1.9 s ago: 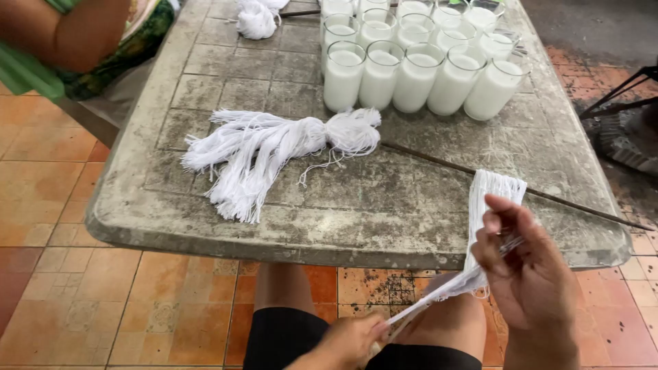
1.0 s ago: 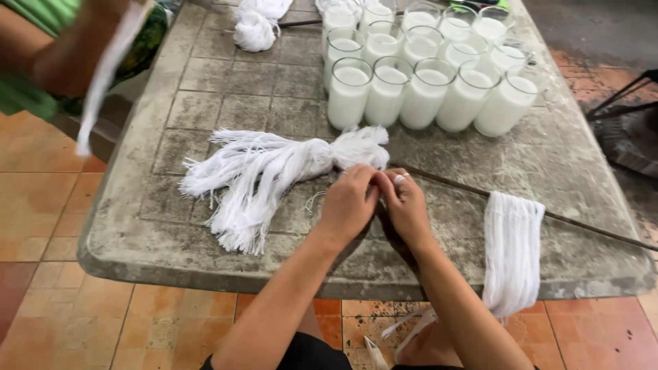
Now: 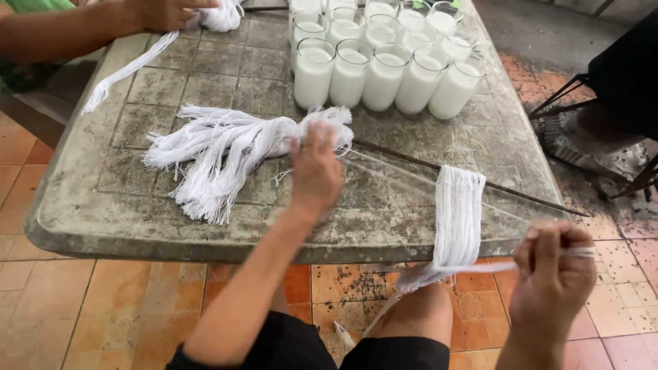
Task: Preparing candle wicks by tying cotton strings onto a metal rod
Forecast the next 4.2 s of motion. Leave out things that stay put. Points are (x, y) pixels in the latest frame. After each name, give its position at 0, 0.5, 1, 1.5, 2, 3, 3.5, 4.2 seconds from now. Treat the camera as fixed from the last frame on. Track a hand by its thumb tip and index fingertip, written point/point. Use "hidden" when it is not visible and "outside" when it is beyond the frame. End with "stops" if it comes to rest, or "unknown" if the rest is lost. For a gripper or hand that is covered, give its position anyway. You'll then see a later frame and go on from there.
small bunch of white wick strings: (501, 266) (516, 282) (433, 259) (402, 248) (406, 250) (494, 310) (416, 250) (363, 251)
single white cotton string: (437, 187) (432, 226) (408, 227) (397, 223) (402, 227) (394, 238) (355, 259) (333, 271)
left hand: (336, 157)/(333, 127) (331, 209)/(323, 223) (317, 222)/(312, 214) (308, 211)/(303, 209) (315, 222)/(305, 221) (271, 249)/(280, 242) (344, 251)/(353, 235) (330, 267)/(331, 262)
right hand: (548, 228)/(548, 236) (554, 234)/(561, 236) (367, 230)/(368, 222) (327, 219)/(335, 219) (326, 227)/(332, 212) (511, 229)/(519, 229) (370, 272)/(374, 233) (322, 270)/(319, 263)

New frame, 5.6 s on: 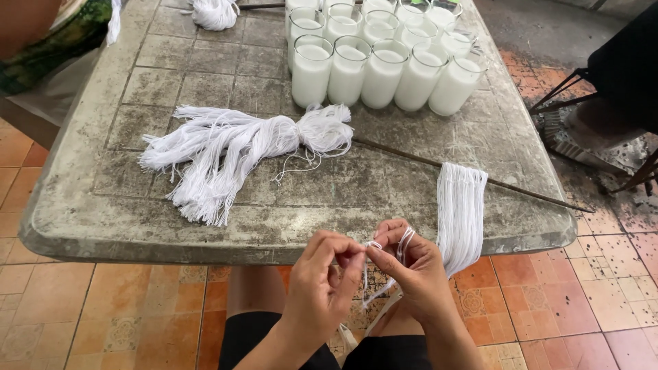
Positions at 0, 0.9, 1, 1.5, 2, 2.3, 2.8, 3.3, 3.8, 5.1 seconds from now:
small bunch of white wick strings: (403, 245) (395, 250) (394, 252) (401, 245) (401, 241) (386, 240) (391, 234) (402, 234) (407, 237) (408, 262)
single white cotton string: (370, 247) (360, 256) (359, 256) (364, 248) (363, 257) (357, 254) (358, 241) (373, 237) (368, 246) hidden
left hand: (362, 257)/(362, 254) (349, 245)/(349, 255) (348, 245)/(347, 254) (351, 248)/(350, 257) (359, 258)/(355, 267) (348, 250)/(344, 255) (346, 237)/(349, 227) (366, 253)/(375, 263) (353, 249)/(361, 263) unknown
right hand: (370, 252)/(376, 250) (372, 255)/(370, 261) (369, 257)/(368, 262) (378, 250)/(367, 237) (369, 259)/(371, 264) (373, 253)/(374, 258) (372, 245)/(374, 245) (383, 234)/(387, 240) (382, 249)/(384, 239) (461, 203)/(454, 219)

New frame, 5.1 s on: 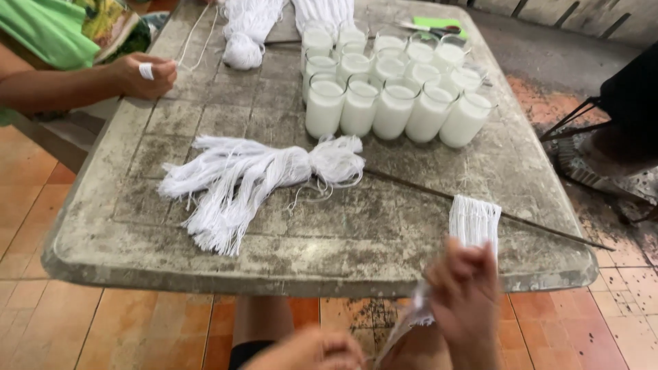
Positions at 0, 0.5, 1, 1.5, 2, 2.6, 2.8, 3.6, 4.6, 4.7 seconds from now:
small bunch of white wick strings: (417, 303) (366, 201) (394, 275) (378, 256) (378, 319) (508, 326) (516, 318) (491, 313) (495, 311) (503, 311)
single white cotton string: (308, 197) (323, 196) (328, 223) (333, 214) (346, 234) (418, 256) (409, 253) (400, 255) (386, 260) (390, 260)
right hand: (473, 244)/(465, 260) (340, 203)/(341, 206) (369, 229)/(370, 231) (358, 257)/(347, 265) (378, 297)/(378, 311) (541, 276)/(534, 283) (546, 271)/(540, 283) (520, 269)/(513, 283) (527, 273)/(523, 281) (541, 275)/(535, 282)

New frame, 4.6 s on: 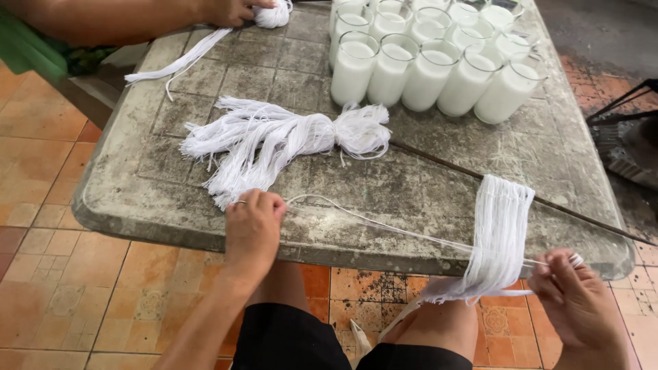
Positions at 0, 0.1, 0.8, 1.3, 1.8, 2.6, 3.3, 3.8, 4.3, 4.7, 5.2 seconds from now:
small bunch of white wick strings: (516, 293) (524, 294) (545, 285) (548, 286) (543, 284) (542, 284) (538, 284) (470, 294) (431, 311) (412, 302) (412, 292)
single white cotton string: (406, 232) (411, 233) (422, 231) (446, 226) (444, 236) (433, 228) (535, 252) (432, 277) (410, 242) (360, 172) (328, 151)
left hand: (285, 210)/(278, 210) (278, 201)/(269, 201) (343, 213)/(336, 176) (355, 198)/(365, 169) (334, 218)/(328, 209) (304, 211)/(297, 212) (306, 227)/(297, 219) (442, 274)/(441, 241) (413, 212)/(409, 217) (304, 78)/(301, 80) (245, 21)/(237, 35)
right hand: (557, 257)/(551, 265) (572, 261)/(565, 267) (540, 247)/(573, 245) (604, 231)/(624, 242) (586, 236)/(604, 245) (569, 232)/(585, 240) (550, 234)/(567, 237) (439, 251)/(451, 244) (395, 262)/(394, 262) (405, 258)/(399, 261) (410, 251)/(398, 257)

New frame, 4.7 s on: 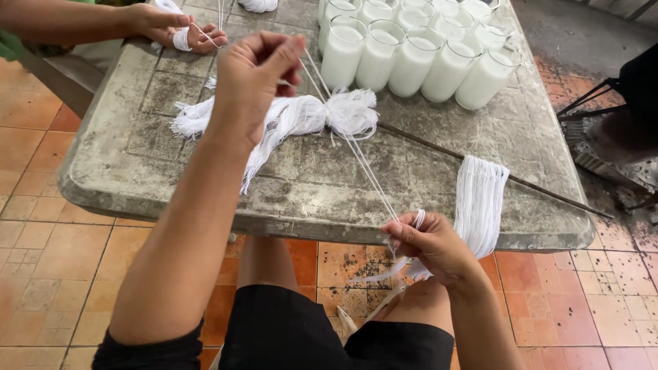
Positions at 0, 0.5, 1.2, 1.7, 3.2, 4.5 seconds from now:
small bunch of white wick strings: (399, 267) (398, 259) (386, 261) (409, 236) (384, 266) (413, 240)
single white cotton string: (352, 142) (321, 123) (335, 181) (347, 188) (350, 192) (339, 217)
left hand: (300, 48)/(297, 51) outside/(235, 7) (380, 212)/(380, 206) (399, 233)/(390, 227) (391, 234)/(387, 230) (271, 189)/(276, 171)
right hand: (392, 227)/(386, 231) (396, 222)/(385, 228) (417, 209)/(405, 203) (419, 211)/(409, 206) (414, 214)/(408, 227) (458, 227)/(437, 231)

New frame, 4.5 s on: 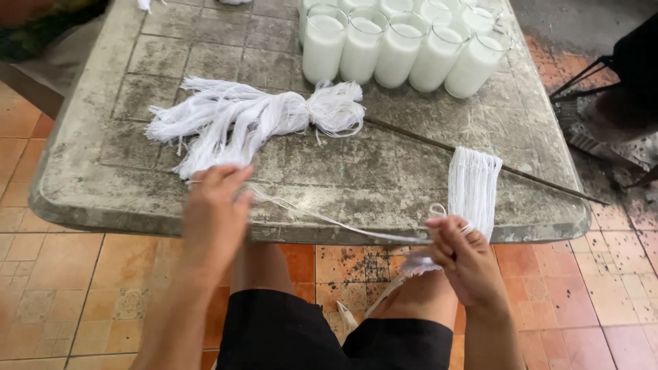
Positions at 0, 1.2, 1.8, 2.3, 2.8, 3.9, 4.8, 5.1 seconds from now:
small bunch of white wick strings: (406, 239) (399, 276) (435, 243) (389, 275) (383, 278) (417, 242) (384, 231) (422, 219)
single white cotton string: (329, 220) (344, 267) (397, 234) (390, 237) (377, 235) (373, 244) hidden hidden
left hand: (256, 195)/(261, 175) (397, 238)/(400, 232) (394, 229)/(387, 228) (386, 234)/(380, 240) (362, 227)/(360, 229) (370, 250)/(368, 245) (348, 224)/(349, 225) (337, 118)/(336, 118)
right hand: (452, 224)/(430, 229) (408, 244)/(407, 239) (402, 243)/(405, 245) (398, 237)/(394, 243) (391, 245)/(389, 248) (376, 253)/(378, 254) (493, 163)/(478, 178) (465, 171)/(446, 188)

